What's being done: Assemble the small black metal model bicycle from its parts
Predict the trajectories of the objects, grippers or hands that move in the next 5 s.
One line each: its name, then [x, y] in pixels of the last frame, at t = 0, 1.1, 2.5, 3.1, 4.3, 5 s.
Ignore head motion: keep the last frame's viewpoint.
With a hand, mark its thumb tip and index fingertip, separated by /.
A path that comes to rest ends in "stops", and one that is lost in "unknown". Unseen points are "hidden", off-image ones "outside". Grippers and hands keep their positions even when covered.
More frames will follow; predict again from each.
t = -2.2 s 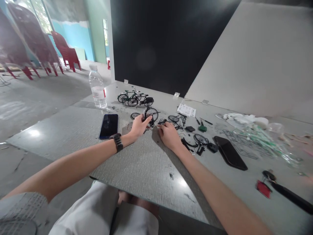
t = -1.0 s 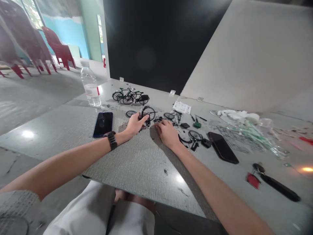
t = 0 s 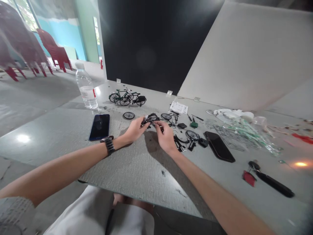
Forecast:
left hand: [149, 122]/[149, 122] [150, 125]/[153, 116] stops

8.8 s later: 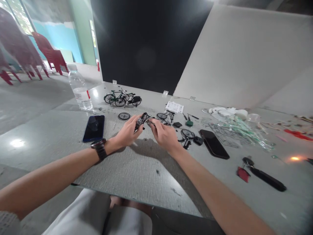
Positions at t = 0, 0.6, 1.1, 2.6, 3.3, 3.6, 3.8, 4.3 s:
partly assembled black model bicycle: [143, 120] [142, 121] [142, 120] [142, 121] [144, 123] [145, 129] [143, 130] [143, 129]
left hand: [143, 124]/[145, 116] [141, 125]/[145, 116] [142, 123]/[144, 115] [142, 124]/[145, 114] [141, 130]/[149, 115] [145, 142]/[152, 126] [135, 124]/[137, 111] [106, 120]/[106, 113]
right hand: [151, 125]/[148, 123] [148, 122]/[152, 127] [149, 128]/[148, 127] [150, 126]/[151, 128] [155, 117]/[154, 126] [149, 123]/[157, 127] stops

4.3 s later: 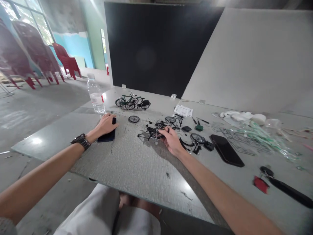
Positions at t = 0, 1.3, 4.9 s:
left hand: [117, 123]/[117, 117] [108, 128]/[115, 114] [113, 111]/[112, 105]

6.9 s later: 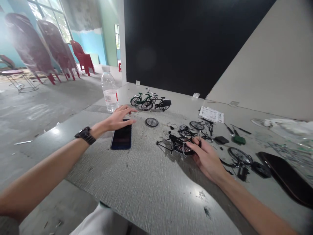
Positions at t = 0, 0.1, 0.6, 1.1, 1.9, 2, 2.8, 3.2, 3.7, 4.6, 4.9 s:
partly assembled black model bicycle: [177, 145] [178, 144] [184, 142] [183, 138] [186, 141] [186, 141] [187, 142] [187, 142] [186, 140] stops
small black screwdriver: [200, 143] [201, 143] [205, 146] [205, 149] [206, 150] [206, 150] [205, 149] [205, 148] [205, 148] [202, 150] [200, 151]
left hand: [137, 121]/[139, 113] [153, 130]/[151, 120] [194, 162]/[189, 133] [191, 155]/[186, 129] [194, 160]/[190, 132] [195, 161]/[190, 132] [194, 161]/[190, 133] [195, 161]/[191, 132] [193, 158]/[187, 129] [189, 159]/[183, 128] [188, 160]/[183, 127]
right hand: [186, 140]/[195, 145] [186, 140]/[197, 145] [192, 142]/[202, 146] [192, 144]/[203, 149] [187, 147]/[204, 150] [187, 148]/[204, 150] [190, 146]/[205, 150] [191, 146]/[205, 149] [193, 145]/[205, 150] [187, 148]/[202, 150] [185, 150]/[201, 150]

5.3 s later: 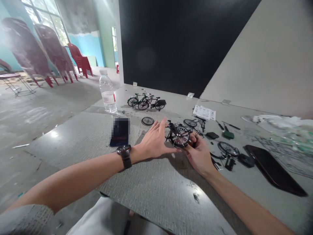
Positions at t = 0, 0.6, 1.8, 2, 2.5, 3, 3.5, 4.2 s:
partly assembled black model bicycle: [178, 135] [178, 137] [172, 130] [172, 130] [180, 139] [173, 131] [176, 135] [174, 132]
small black screwdriver: [193, 143] [199, 141] [198, 143] [198, 143] [204, 142] [202, 146] [204, 146] [195, 145]
left hand: [181, 153]/[169, 117] [179, 153]/[173, 124] [179, 145]/[164, 119] [178, 145]/[164, 119] [179, 157]/[176, 128] [180, 147]/[165, 121] [180, 152]/[170, 124] [181, 149]/[168, 122]
right hand: [179, 142]/[193, 142] [186, 135]/[196, 143] [186, 136]/[196, 144] [186, 136]/[196, 145] [194, 133]/[200, 143] [189, 137]/[199, 147] [193, 135]/[201, 146] [183, 141]/[192, 146]

